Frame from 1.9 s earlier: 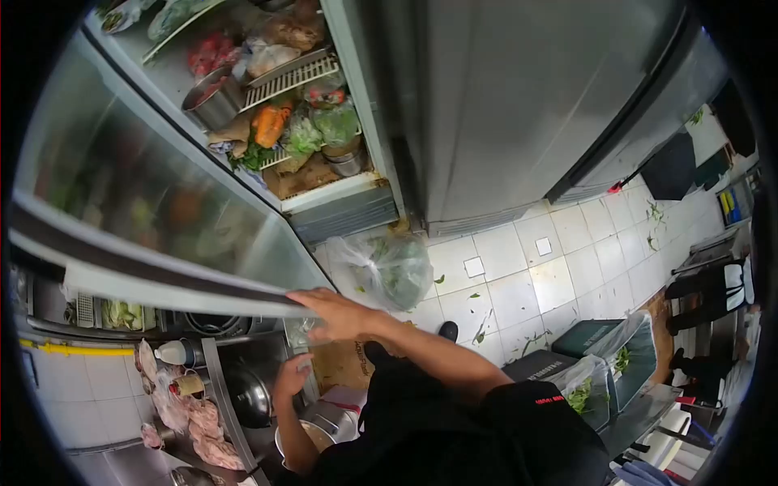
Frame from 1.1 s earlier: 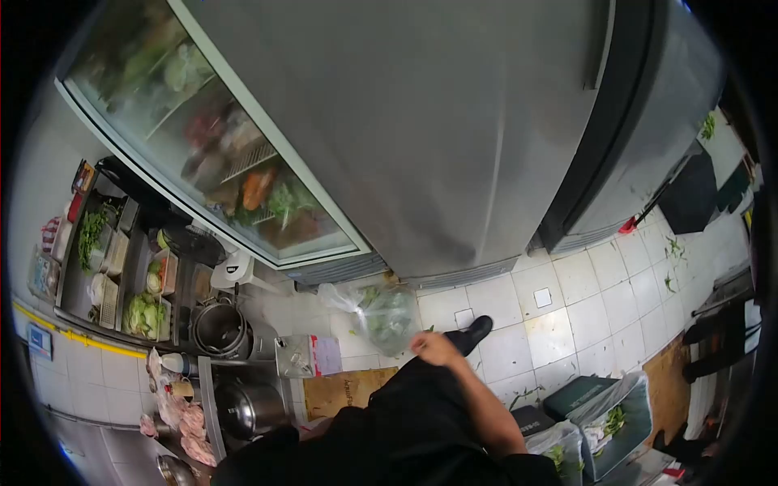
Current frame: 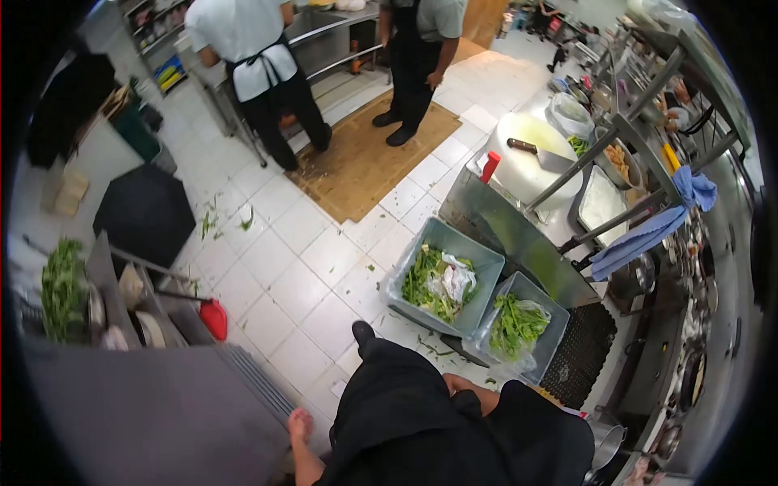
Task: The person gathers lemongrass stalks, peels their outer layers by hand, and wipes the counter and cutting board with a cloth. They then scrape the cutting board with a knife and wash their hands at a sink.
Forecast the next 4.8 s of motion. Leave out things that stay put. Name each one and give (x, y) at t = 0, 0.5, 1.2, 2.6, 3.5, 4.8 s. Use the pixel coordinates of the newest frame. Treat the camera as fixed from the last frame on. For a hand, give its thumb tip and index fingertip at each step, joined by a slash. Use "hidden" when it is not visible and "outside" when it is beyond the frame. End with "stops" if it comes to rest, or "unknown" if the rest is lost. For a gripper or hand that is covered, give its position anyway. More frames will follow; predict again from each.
clear plastic bag: (569, 115) (569, 115) (569, 115) (542, 107) (314, 189) (89, 182)
left hand: (304, 412)/(303, 407) (260, 344)/(260, 341) (290, 123)/(292, 124) (518, 104)/(519, 102) (334, 167)/(324, 178) (107, 184)/(94, 184)
right hand: (435, 384)/(431, 379) (382, 211)/(385, 217) (392, 223)/(390, 234) (351, 139)/(350, 141) (300, 182)/(301, 185) (102, 178)/(97, 182)

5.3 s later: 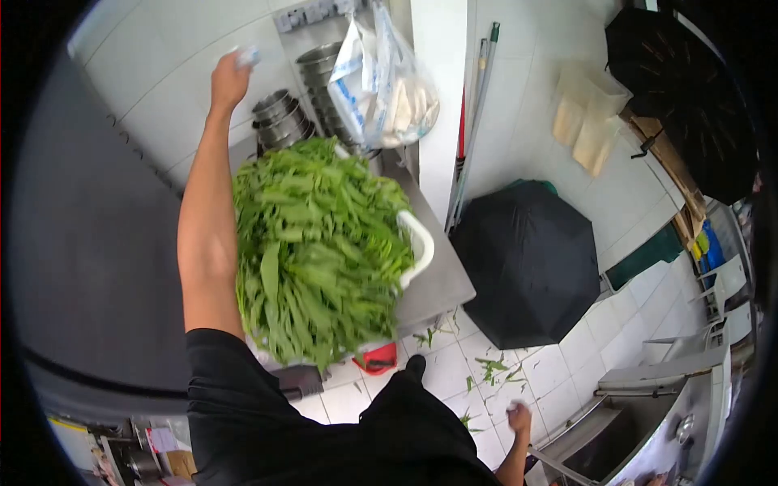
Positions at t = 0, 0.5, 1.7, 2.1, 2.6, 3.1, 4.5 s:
clear plastic bag: (246, 57) (274, 99) hidden hidden hidden hidden hidden
left hand: (252, 66)/(246, 51) (277, 78)/(265, 79) outside outside outside outside outside
right hand: (507, 410)/(510, 404) (481, 442)/(479, 439) (462, 390)/(469, 390) outside outside outside unknown

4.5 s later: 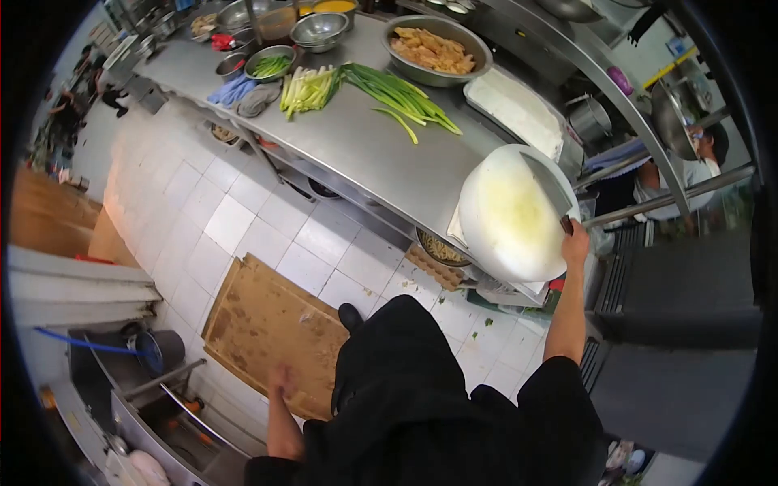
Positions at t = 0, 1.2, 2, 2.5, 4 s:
bunch of pale lemongrass stalks: (309, 90) (309, 90) (313, 81) (308, 84) (358, 143)
single green leaf stalk: (400, 122) (400, 122) (400, 122) (400, 122) (443, 107)
left hand: (284, 362)/(289, 364) (254, 76)/(254, 84) (327, 97)/(315, 79) (320, 95)/(306, 79) (354, 170)/(361, 143)
right hand: (569, 234)/(571, 218) (549, 279)/(552, 275) (453, 252)/(454, 249) (458, 270)/(460, 265) (470, 102)/(472, 104)

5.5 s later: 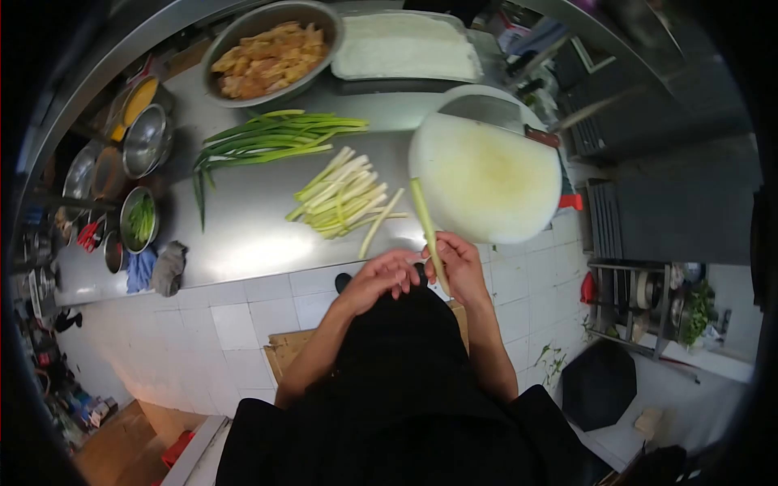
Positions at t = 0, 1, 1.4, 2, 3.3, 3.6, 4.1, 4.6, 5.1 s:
bunch of pale lemongrass stalks: (340, 194) (340, 194) (340, 194) (340, 194) (340, 194) (340, 194) (316, 176) stops
long thick lemongrass stalk: (429, 233) (570, 213) (581, 214) (588, 210) (424, 232) (402, 202) (383, 195) stops
left hand: (405, 273)/(416, 256) (530, 215)/(529, 203) (527, 225)/(532, 214) (550, 230)/(552, 217) (393, 270)/(388, 258) (367, 236)/(364, 222) (333, 204)/(333, 194) (353, 189)/(356, 178) (437, 205)/(443, 169)
right hand: (440, 242)/(427, 237) (574, 230)/(572, 219) (593, 215)/(596, 204) (582, 207)/(578, 200) (548, 233)/(544, 219) (525, 238)/(523, 225) (508, 233)/(506, 221) (486, 240)/(483, 230) (464, 215)/(460, 205)

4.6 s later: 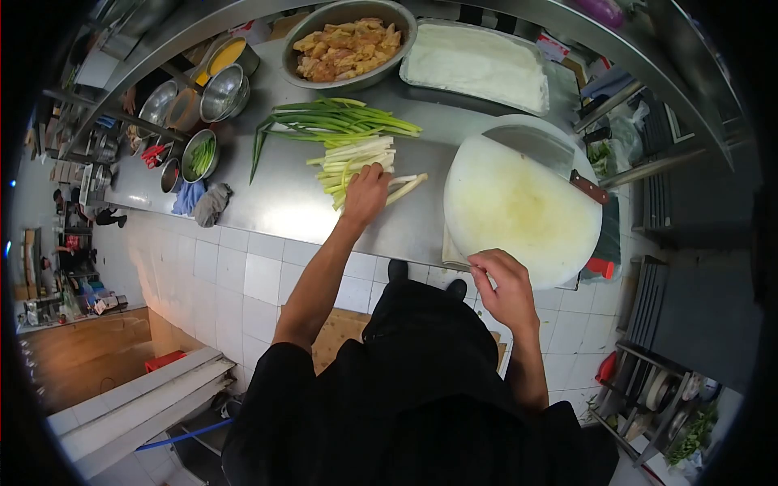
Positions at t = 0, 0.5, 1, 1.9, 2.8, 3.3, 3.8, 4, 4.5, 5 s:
short thin lemongrass stalk: hidden (448, 201) (487, 226) (493, 229) (493, 228) (513, 242) (479, 229) (416, 209) (390, 208) (390, 208)
left hand: (384, 187)/(390, 177) (440, 221)/(452, 187) (470, 243)/(473, 230) (480, 245)/(485, 241) (483, 248)/(485, 236) (498, 257)/(503, 245) (460, 249)/(465, 238) (401, 225)/(405, 213) (360, 186)/(359, 172) (354, 180)/(352, 171)
right hand: (476, 270)/(475, 260) (461, 238)/(462, 227) (519, 226)/(513, 228) (517, 228)/(511, 232) (611, 249)/(609, 247) (530, 240)/(527, 240) (657, 267)/(653, 265) (644, 259)/(650, 246) (574, 260)/(571, 249) (470, 280)/(467, 267)

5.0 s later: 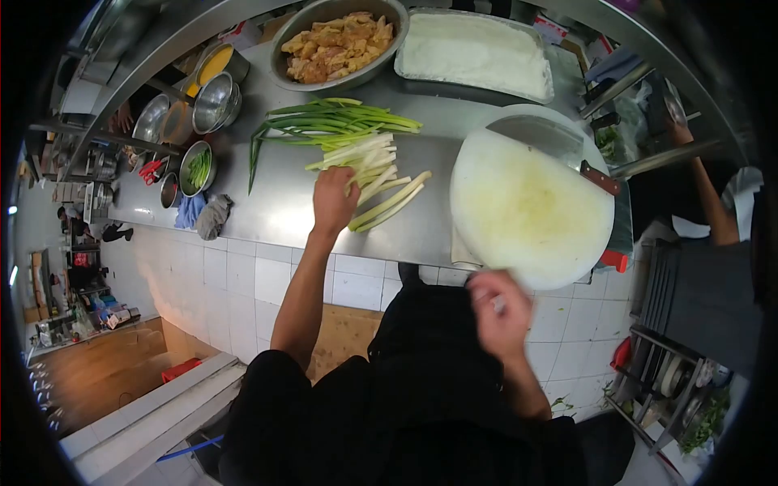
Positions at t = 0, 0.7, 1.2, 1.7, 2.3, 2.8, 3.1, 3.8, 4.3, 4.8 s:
lemongrass stalk with split outer layer: hidden (559, 239) (586, 231) (587, 240) (602, 258) (395, 224) (408, 217) stops
pale lemongrass stalk: hidden hidden hidden hidden hidden hidden hidden (450, 204) (596, 252) (594, 256)
left hand: (354, 185)/(351, 175) (566, 252)/(573, 240) (595, 247)/(596, 239) (599, 251)/(605, 247) (592, 271)/(612, 259) (388, 245)/(390, 228) (372, 201)/(375, 189) (448, 218)/(446, 208) (588, 275)/(589, 252) (585, 272)/(586, 254)
right hand: (479, 290)/(476, 276) (597, 286)/(605, 257) (613, 248)/(613, 242) (651, 249)/(662, 235) (658, 251)/(653, 243) (628, 290)/(639, 281) (621, 298)/(627, 289) (646, 287)/(647, 278) (598, 257)/(594, 252) (604, 262)/(602, 261)

